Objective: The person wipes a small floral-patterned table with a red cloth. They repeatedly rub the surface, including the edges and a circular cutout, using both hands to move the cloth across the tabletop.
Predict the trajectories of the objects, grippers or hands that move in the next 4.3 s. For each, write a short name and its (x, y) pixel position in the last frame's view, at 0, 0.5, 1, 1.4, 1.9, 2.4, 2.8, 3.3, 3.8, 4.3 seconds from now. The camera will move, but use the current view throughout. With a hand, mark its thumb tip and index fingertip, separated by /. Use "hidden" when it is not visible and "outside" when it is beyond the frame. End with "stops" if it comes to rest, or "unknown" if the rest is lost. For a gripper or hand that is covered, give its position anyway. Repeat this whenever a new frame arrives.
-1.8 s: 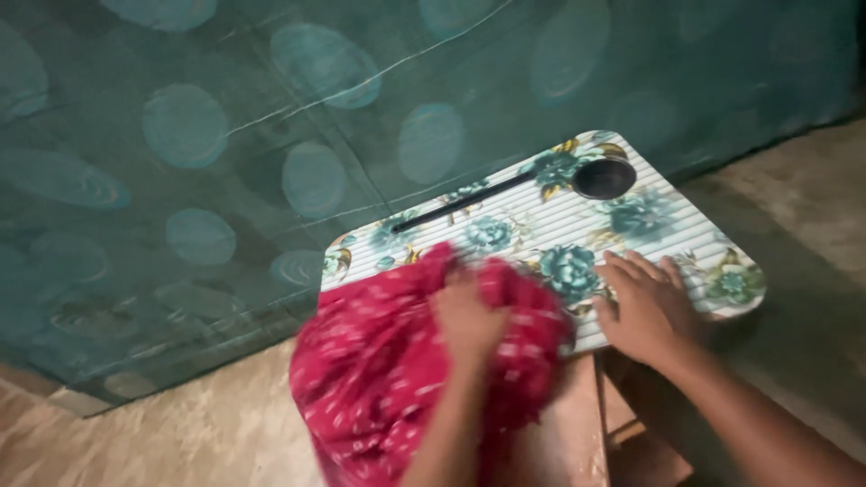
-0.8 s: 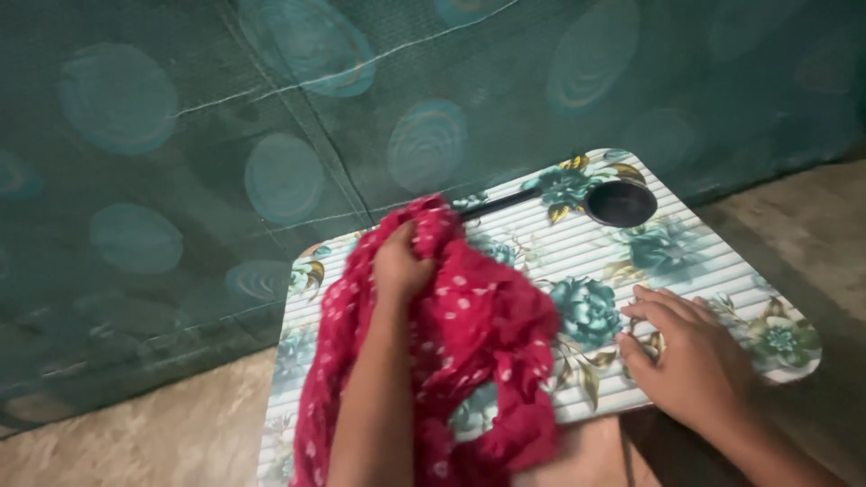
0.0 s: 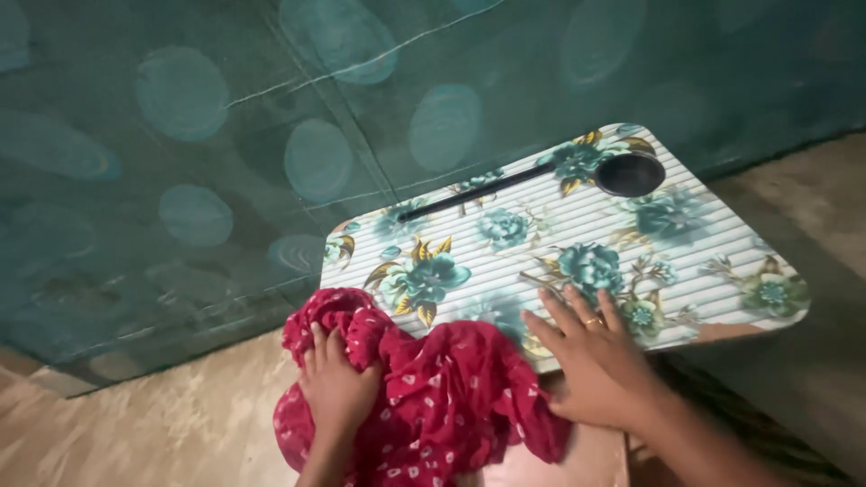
red cloth with white dots: (413, 390) (389, 325) (391, 338) (408, 385) (398, 353) (384, 317) (394, 327) (394, 355) (388, 341) (386, 323)
left hand: (376, 362)/(330, 327) (360, 249)/(327, 236) (353, 272)/(320, 258) (361, 370)/(323, 347) (359, 279)/(326, 271) (352, 239)/(320, 230) (357, 275)/(325, 263) (355, 328)/(314, 309) (357, 268)/(317, 261) (358, 251)/(323, 249)
right hand: (550, 399)/(524, 309) (539, 375)/(518, 300) (541, 374)/(518, 294) (551, 389)/(528, 304) (544, 377)/(518, 294) (543, 369)/(518, 289) (539, 368)/(517, 290) (538, 371)/(517, 292) (537, 379)/(518, 298) (534, 387)/(522, 305)

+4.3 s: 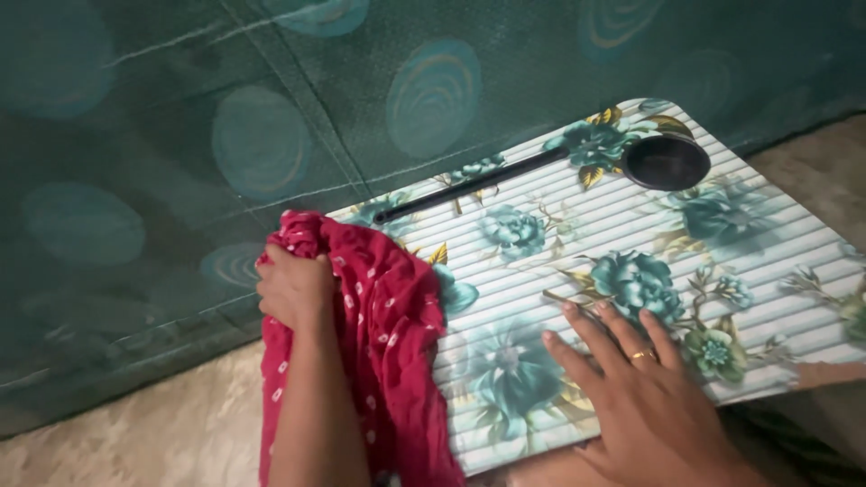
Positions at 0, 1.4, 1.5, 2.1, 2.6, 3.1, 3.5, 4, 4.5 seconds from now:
red cloth with white dots: (363, 345) (617, 379) (605, 375) (461, 431) (666, 420) (737, 161) outside (719, 252) (637, 182)
left hand: (324, 255)/(277, 252) (835, 394)/(776, 280) (811, 384)/(768, 280) (423, 360)/(393, 331) (832, 329)/(798, 289) outside (712, 229)/(629, 178) (499, 273)/(453, 235) (499, 259)/(448, 230)
right hand: (568, 440)/(554, 334) (816, 271)/(790, 239) (822, 283)/(780, 247) (795, 297)/(777, 265) outside/(818, 205) (737, 353)/(725, 299) outside (815, 253)/(850, 196) (678, 158)/(697, 124)

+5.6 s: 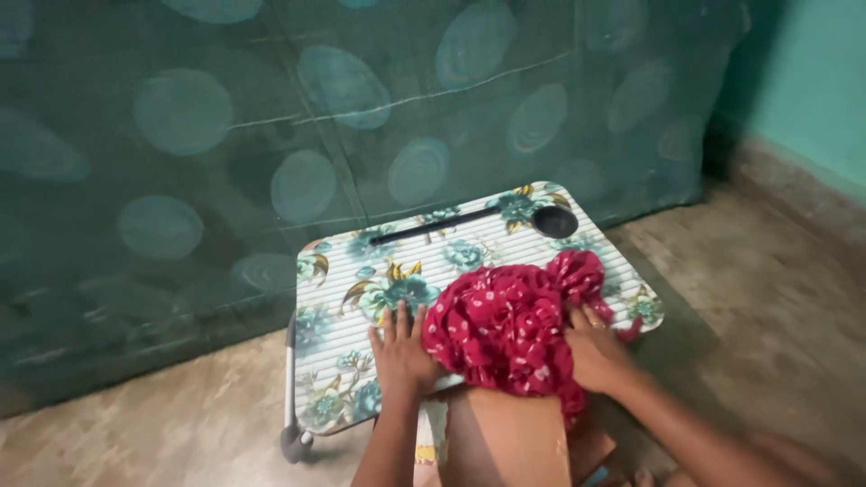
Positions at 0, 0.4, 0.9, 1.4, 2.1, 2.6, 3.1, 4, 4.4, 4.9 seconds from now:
red cloth with white dots: (514, 325) (482, 314) (390, 272) (439, 248) (492, 252) (409, 325) (441, 353) (422, 269) (416, 262) (438, 330)
left hand: (449, 343)/(420, 303) (432, 327)/(418, 303) (385, 272)/(354, 245) (445, 237)/(425, 217) (488, 246)/(472, 226) (403, 340)/(378, 315) (427, 365)/(403, 343) (412, 251)/(389, 234) (406, 246)/(382, 230) (426, 330)/(399, 307)
right hand: (562, 353)/(550, 328) (527, 333)/(518, 308) (401, 290)/(389, 258) (458, 243)/(448, 216) (512, 261)/(503, 232) (443, 351)/(435, 318) (486, 382)/(471, 338) (440, 268)/(439, 235) (433, 262)/(433, 230) (470, 349)/(460, 302)

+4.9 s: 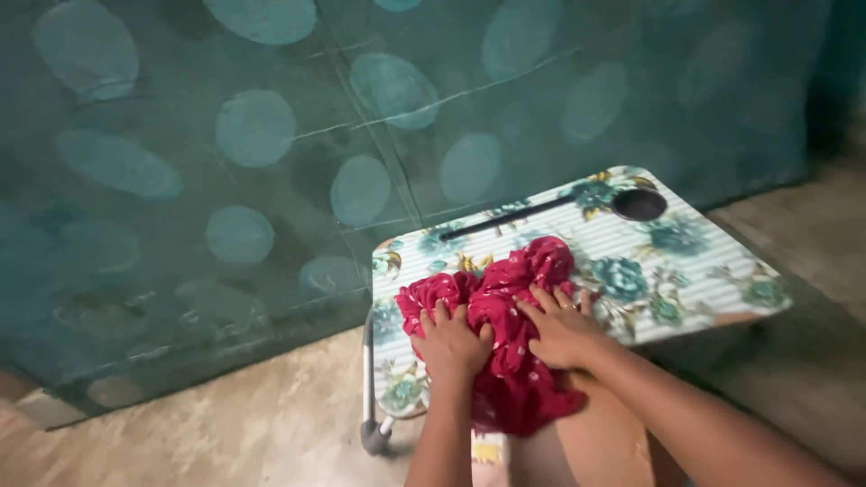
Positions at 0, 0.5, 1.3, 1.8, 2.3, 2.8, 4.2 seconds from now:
red cloth with white dots: (501, 329) (568, 321) (554, 246) (580, 261) (668, 330) (490, 355) (443, 296)
left hand: (488, 328)/(460, 306) (571, 325)/(542, 295) (549, 220)/(526, 206) (579, 256)/(552, 236) (666, 331)/(630, 305) (471, 361)/(449, 340) (428, 281)/(414, 271)
right hand: (536, 347)/(522, 300) (609, 344)/(597, 295) (574, 232)/(579, 209) (614, 270)/(616, 257) (708, 355)/(718, 326) (519, 372)/(519, 346) (468, 291)/(473, 286)

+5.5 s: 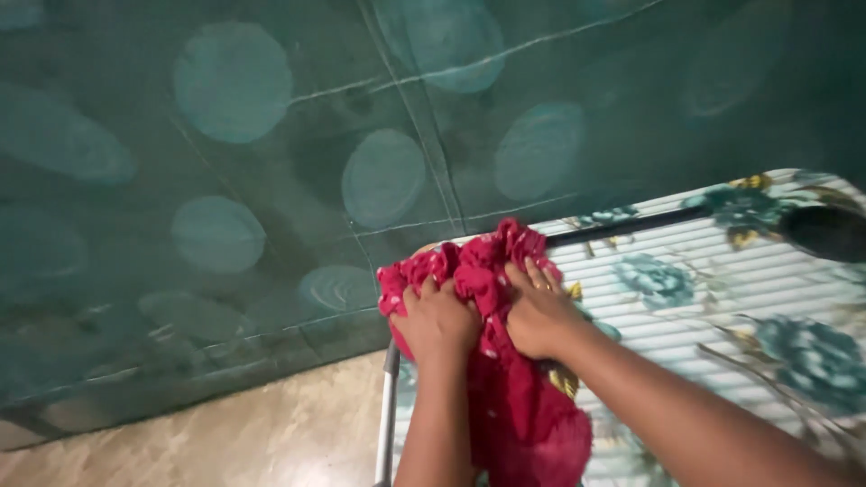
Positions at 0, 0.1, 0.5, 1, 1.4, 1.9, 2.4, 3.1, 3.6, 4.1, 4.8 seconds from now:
red cloth with white dots: (487, 331) (485, 321) (490, 305) (547, 421) (561, 431) (558, 350) (550, 291) (667, 438) (677, 456) (633, 348) (617, 288)
left hand: (469, 301)/(449, 283) (466, 280)/(449, 266) (469, 279)/(453, 264) (535, 420)/(503, 380) (558, 442)/(518, 393) (542, 328)/(518, 301) (532, 253)/(512, 235) (649, 434)/(612, 387) (654, 450)/(614, 400) (619, 319)/(587, 294) (609, 264)/(577, 245)
right hand: (513, 322)/(516, 313) (510, 304)/(516, 300) (519, 294)/(524, 287) (595, 428)/(594, 377) (618, 463)/(610, 398) (590, 353)/(590, 325) (577, 274)/(582, 257) (737, 466)/(730, 424) outside/(742, 444) (678, 345)/(679, 327) (660, 288)/(662, 280)

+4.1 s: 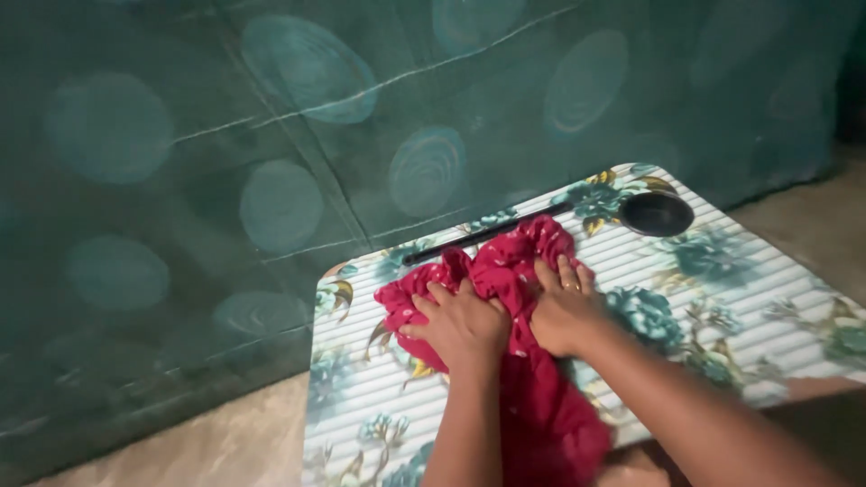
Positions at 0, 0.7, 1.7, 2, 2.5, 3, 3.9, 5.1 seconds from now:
red cloth with white dots: (503, 325) (496, 276) (642, 368) (621, 306) (601, 282) (697, 352) (511, 453) (420, 296)
left hand: (482, 301)/(462, 284) (482, 257)/(459, 243) (629, 355)/(598, 330) (599, 277)/(579, 264) (576, 237)/(561, 230) (683, 342)/(653, 314) (470, 478)/(462, 459) (397, 275)/(382, 263)
right hand: (539, 318)/(545, 303) (528, 272)/(534, 266) (696, 387)/(696, 365) (648, 306)/(656, 298) (633, 267)/(639, 263) (761, 373)/(756, 336) (559, 473)/(556, 402) (449, 301)/(445, 258)

